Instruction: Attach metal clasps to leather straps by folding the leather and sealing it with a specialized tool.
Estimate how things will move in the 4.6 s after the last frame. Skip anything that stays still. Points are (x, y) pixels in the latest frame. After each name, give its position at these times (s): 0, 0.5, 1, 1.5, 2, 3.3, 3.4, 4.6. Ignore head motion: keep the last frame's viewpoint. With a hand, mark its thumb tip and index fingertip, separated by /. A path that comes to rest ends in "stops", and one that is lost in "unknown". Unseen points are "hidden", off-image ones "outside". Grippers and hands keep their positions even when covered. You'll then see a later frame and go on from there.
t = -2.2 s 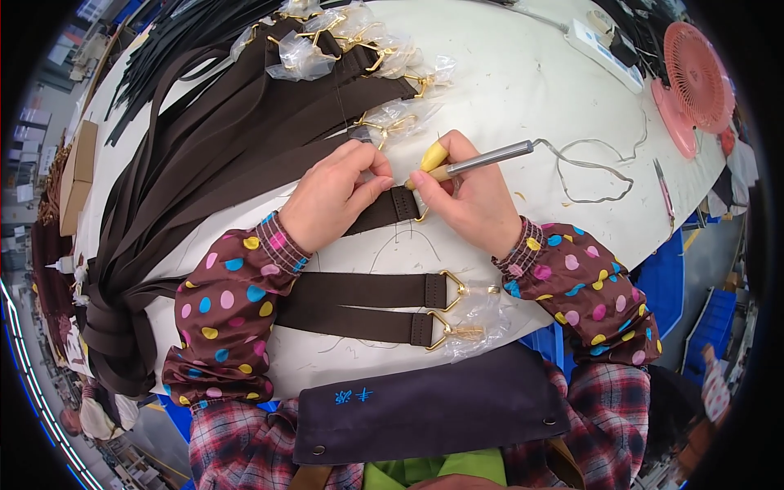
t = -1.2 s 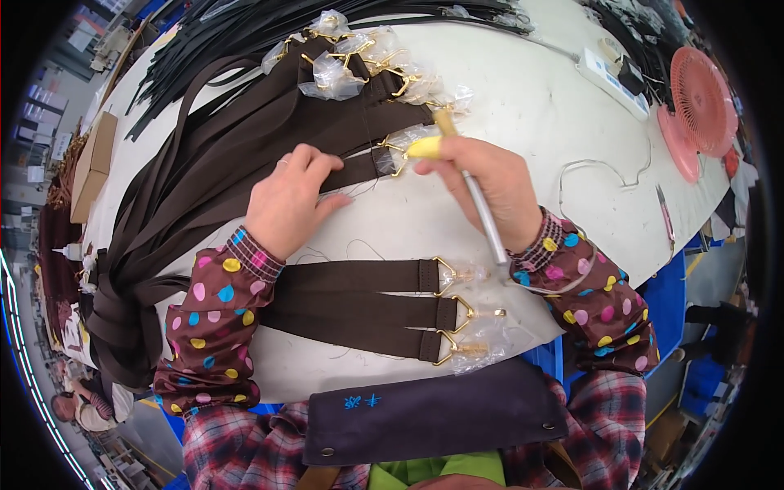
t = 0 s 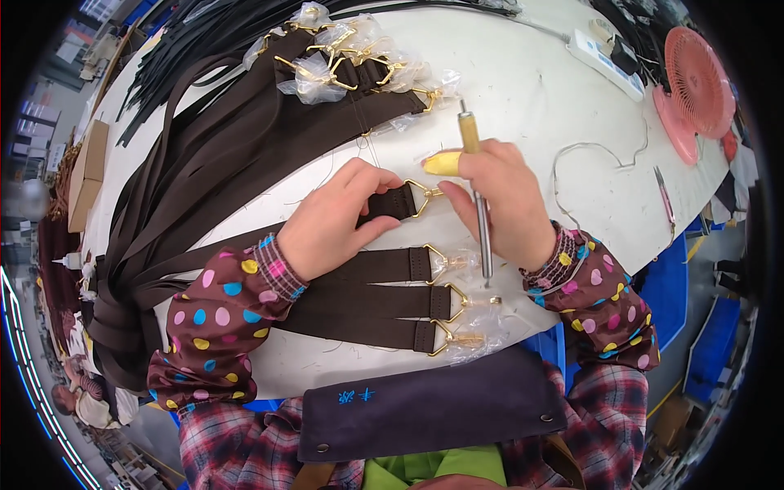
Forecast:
corded heat sealing pen: (478, 196) (484, 171) (474, 153) (480, 150) (482, 148) (473, 161) (476, 159) (469, 165)
left hand: (386, 219)/(387, 187) (388, 210)/(379, 199) (387, 205)/(376, 193) (390, 216)/(384, 197) (390, 209)/(379, 198) (388, 198)/(378, 187) (390, 198)/(380, 186) (386, 189)/(380, 186)
right hand: (448, 185)/(438, 164) (413, 173)/(404, 154) (411, 180)/(431, 168) (418, 175)/(434, 168) (416, 173)/(435, 166) (412, 186)/(431, 175) (412, 185)/(432, 173) (405, 190)/(427, 175)

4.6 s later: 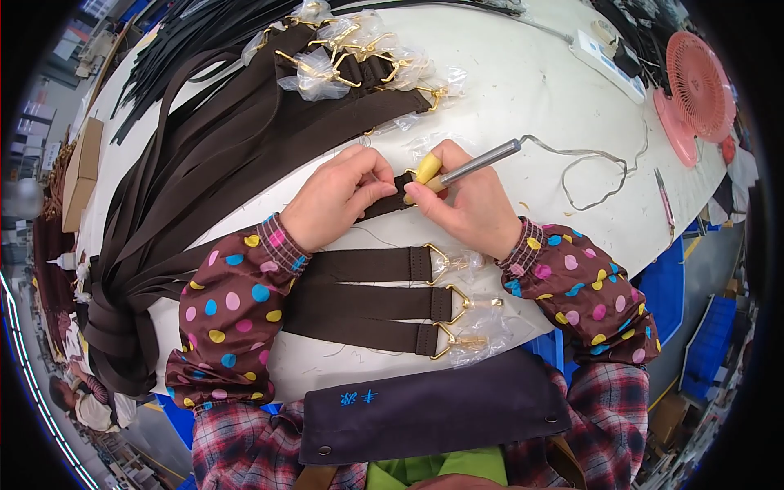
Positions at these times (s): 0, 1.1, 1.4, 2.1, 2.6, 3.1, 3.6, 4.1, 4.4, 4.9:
corded heat sealing pen: (473, 165) (476, 153) (472, 152) (465, 156) (494, 158) (487, 166) (476, 176) (472, 179) (481, 167) (475, 161)
left hand: (388, 188)/(383, 185) (381, 177)/(376, 165) (381, 177)/(374, 169) (382, 172)/(372, 167) (381, 211)/(358, 183) (389, 220)/(384, 184) (381, 203)/(382, 194) (384, 203)/(379, 195) (384, 187)/(380, 184) (386, 165)/(380, 166)
right hand: (408, 190)/(430, 175) (411, 169)/(436, 158) (408, 170)/(430, 159) (404, 175)/(426, 158) (423, 168)/(443, 156) (419, 190)/(435, 175) (411, 199)/(431, 183) (409, 199)/(430, 184) (416, 183)/(437, 171) (417, 175)/(435, 166)

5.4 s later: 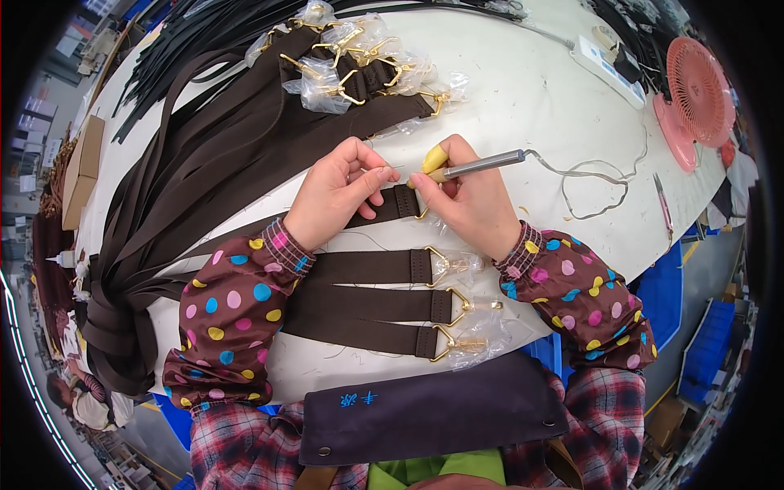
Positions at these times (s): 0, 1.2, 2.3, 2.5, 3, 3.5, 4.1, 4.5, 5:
corded heat sealing pen: (472, 167) (478, 171) (475, 174) (476, 175) (477, 169) (471, 169) (477, 205) (467, 201) (485, 290)
brown strap with gold clasp: (385, 206) (384, 211) (383, 213) (383, 213) (377, 210) (376, 210) (386, 205) (379, 210) (371, 256)
left hand: (386, 168)/(380, 169) (392, 208)/(393, 196) unknown
right hand: (416, 179)/(434, 170) (418, 197)/(435, 183) (415, 201)/(432, 185) (416, 201)/(433, 186) (415, 185)/(435, 176) (409, 185)/(430, 176) (441, 201)/(437, 170) (440, 208)/(439, 185) (455, 302)/(456, 280)

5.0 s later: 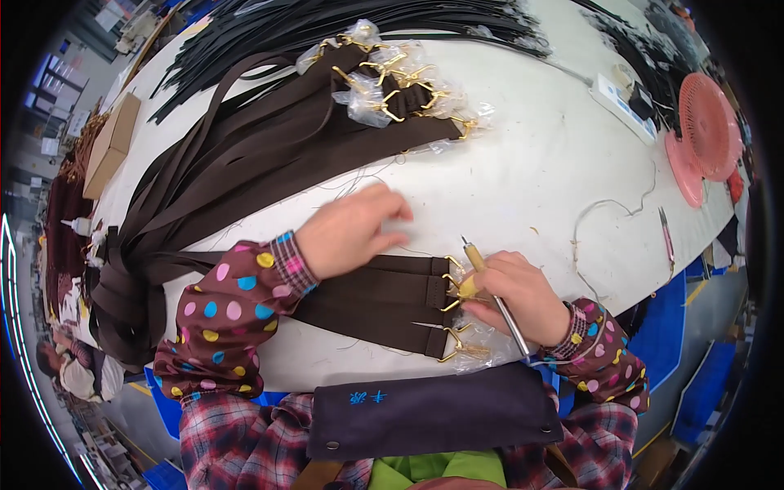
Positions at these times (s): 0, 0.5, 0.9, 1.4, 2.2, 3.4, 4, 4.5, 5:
corded heat sealing pen: (497, 300) (506, 130) (547, 185) (552, 202) (543, 175) (528, 134) (538, 147) (535, 152) (542, 154)
brown strap with gold clasp: (392, 265) (343, 316) stops
brown strap with gold clasp: (380, 142) (401, 156) (374, 191) (350, 234) (382, 190) (378, 173) (382, 212) (360, 219) (340, 221)
bunch of brown clasp straps: hidden (356, 176) (356, 176) (356, 176) (356, 176) (356, 176) (333, 188) (285, 140) (336, 246)
left hand: (400, 241)/(403, 219) (381, 180)/(376, 153) (353, 217)/(354, 199) (262, 274)/(247, 260) (239, 188)/(238, 165) (171, 250)/(157, 230) (309, 250)/(296, 213) (225, 187)/(232, 148) (273, 321)/(279, 290)
right hand: (469, 310)/(473, 288) (483, 133)/(485, 104) (515, 171)/(521, 166) (530, 191)/(532, 190) (512, 173)/(523, 151) (501, 136)/(506, 113) (509, 147)/(514, 127) (509, 154)/(512, 133) (520, 147)/(523, 136)

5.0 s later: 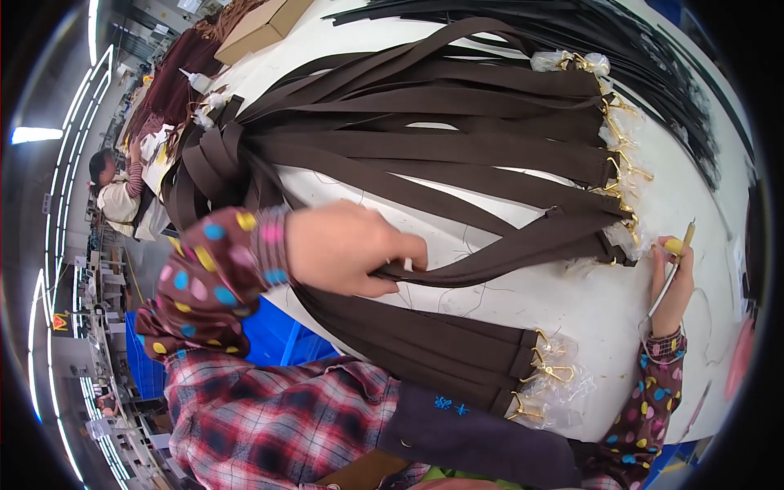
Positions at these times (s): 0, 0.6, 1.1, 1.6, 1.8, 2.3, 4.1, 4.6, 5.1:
corded heat sealing pen: (673, 269) (658, 257) (665, 269) (659, 252) (675, 275) (658, 245) (674, 269) (647, 250) (637, 222)
brown strap with gold clasp: (490, 223) (621, 244) (621, 244) (591, 236) (591, 237) (620, 231) (636, 242) (547, 211) (547, 211)
bunch of brown clasp straps: (502, 257) (554, 173) (536, 222) (521, 286) (520, 287) (534, 239) (552, 207) (556, 155) (557, 158)
left hand: (388, 290)/(411, 263) (572, 176)/(564, 170) (547, 280)/(564, 213) (544, 334)/(578, 312) (547, 329)/(576, 308) (586, 226)/(599, 215) (550, 223)/(574, 195) (584, 187)/(568, 159) (568, 196)/(559, 160)
right hand: (660, 251)/(667, 244) (641, 239)/(656, 230) (646, 252)/(661, 240) (647, 243)/(661, 228) (660, 259)/(676, 237) (643, 236)/(656, 218) (650, 248)/(665, 246) (612, 241)/(648, 219) (604, 208)/(644, 195)

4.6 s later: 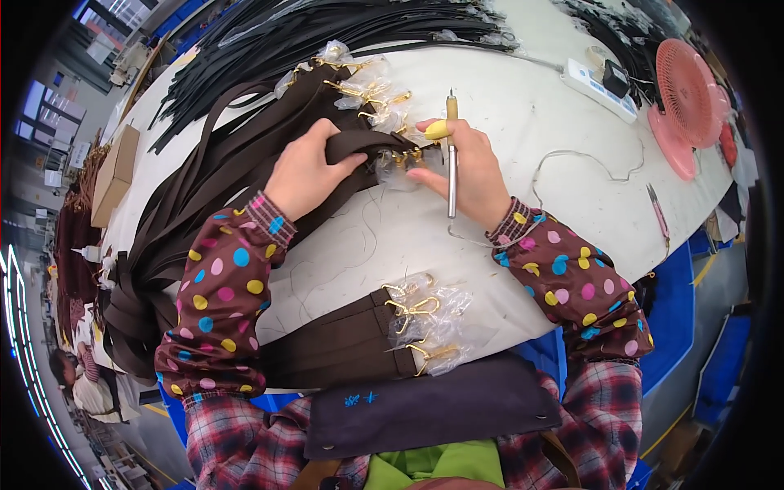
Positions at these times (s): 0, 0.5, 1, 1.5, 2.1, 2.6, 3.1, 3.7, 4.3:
corded heat sealing pen: (452, 156) (427, 142) (452, 159) (459, 240) (452, 255) (461, 252) (467, 202) (470, 182) (477, 175)
brown strap with gold clasp: (343, 196) (343, 196) (343, 196) (363, 244) (362, 248) (363, 252) (374, 213) (357, 227) (352, 199)
bunch of brown clasp straps: (355, 143) (361, 144) (383, 188) (396, 168) (395, 181) (371, 192) (363, 189) (339, 184) (321, 186)
left hand: (359, 156)/(336, 147) (360, 171)/(336, 151) (382, 211)/(379, 213) (384, 180)/(373, 167) (383, 192)/(362, 181) (343, 193)/(335, 192) (326, 202)/(317, 203) (294, 212)/(282, 193) (283, 216)/(262, 203)
right hand: (415, 174)/(430, 132) (391, 156)/(415, 118) (431, 172)/(428, 141) (436, 246)/(442, 221) (428, 264)/(438, 243) (451, 249)/(449, 242) (448, 203)/(450, 192) (449, 187)/(450, 174) (451, 180)/(448, 162)

